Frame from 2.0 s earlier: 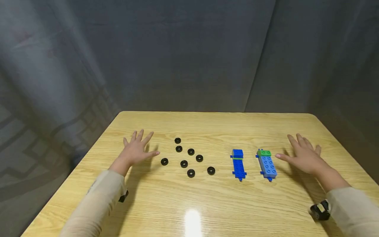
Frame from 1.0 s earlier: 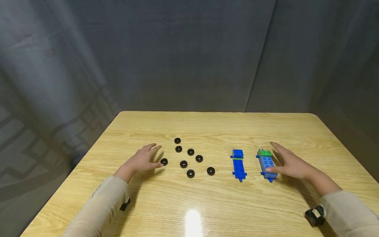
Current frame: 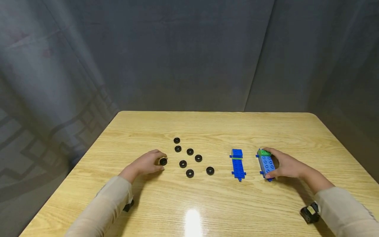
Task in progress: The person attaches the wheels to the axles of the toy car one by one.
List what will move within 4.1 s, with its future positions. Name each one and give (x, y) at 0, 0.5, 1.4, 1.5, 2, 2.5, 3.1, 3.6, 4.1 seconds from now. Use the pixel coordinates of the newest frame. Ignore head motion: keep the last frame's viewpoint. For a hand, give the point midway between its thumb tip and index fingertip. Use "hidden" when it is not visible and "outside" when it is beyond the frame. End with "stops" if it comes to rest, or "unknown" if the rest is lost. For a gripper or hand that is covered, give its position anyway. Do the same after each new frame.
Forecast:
light blue and green toy car body: (266, 164) (266, 163) (268, 158) (268, 157) (268, 153) (268, 150) (264, 151) (258, 151) (251, 152)
black toy wheel: (163, 161) (163, 161) (163, 161) (163, 161) (162, 162) (165, 157) (171, 155) (177, 155) (184, 154)
left hand: (167, 164) (166, 165) (167, 165) (166, 165) (166, 164) (168, 159) (175, 156) (181, 157) (188, 156)
right hand: (267, 162) (269, 161) (271, 156) (270, 155) (271, 152) (271, 149) (268, 148) (264, 145) (257, 147)

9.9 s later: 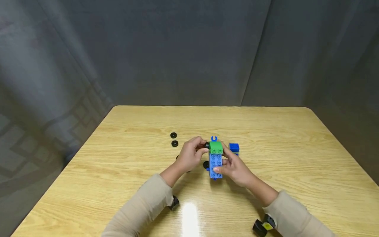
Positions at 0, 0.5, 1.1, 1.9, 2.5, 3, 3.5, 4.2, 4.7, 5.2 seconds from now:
light blue and green toy car body: (216, 159) (216, 159) (217, 160) (219, 162) (223, 162) (226, 160) (226, 160) (229, 158) stops
black toy wheel: (207, 145) (208, 145) (208, 146) (210, 149) (214, 149) (218, 146) (219, 146) (221, 145) stops
left hand: (210, 147) (211, 148) (212, 148) (207, 152) (198, 160) (193, 167) (192, 170) (191, 171) (192, 171) (193, 168)
right hand: (218, 154) (218, 155) (220, 155) (222, 160) (227, 159) (230, 158) (231, 157) (234, 157) stops

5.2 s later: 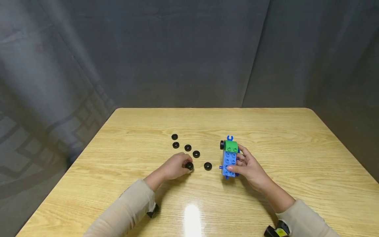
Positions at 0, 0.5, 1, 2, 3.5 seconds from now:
black toy wheel: (189, 166) (193, 165) (198, 166) (209, 163) (210, 162)
left hand: (193, 169) (197, 167) (203, 169) (212, 167) (215, 165)
right hand: (233, 157) (233, 157) (231, 161) (228, 158) (225, 158)

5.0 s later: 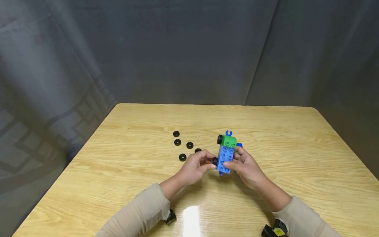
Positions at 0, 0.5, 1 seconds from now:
light blue and green toy car body: (226, 154) (228, 152) (234, 150)
black toy wheel: (215, 161) (216, 159) (224, 159)

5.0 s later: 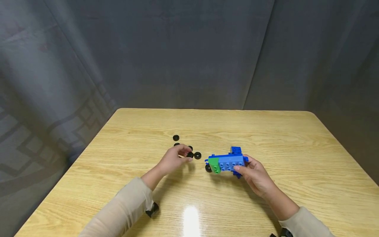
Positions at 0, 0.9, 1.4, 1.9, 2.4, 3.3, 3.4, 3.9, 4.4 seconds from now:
light blue and green toy car body: (226, 163) (221, 167) (220, 170) (220, 171) (220, 172) (219, 176) (219, 177) stops
black toy wheel: (190, 155) (204, 154) (210, 155) (214, 158) (216, 158) (214, 162) stops
left hand: (194, 156) (207, 156) (214, 157) (218, 159) (220, 160) (218, 165) (218, 166) (218, 169) (217, 166)
right hand: (237, 164) (231, 168) (228, 168) (226, 167) (226, 168) (223, 170) stops

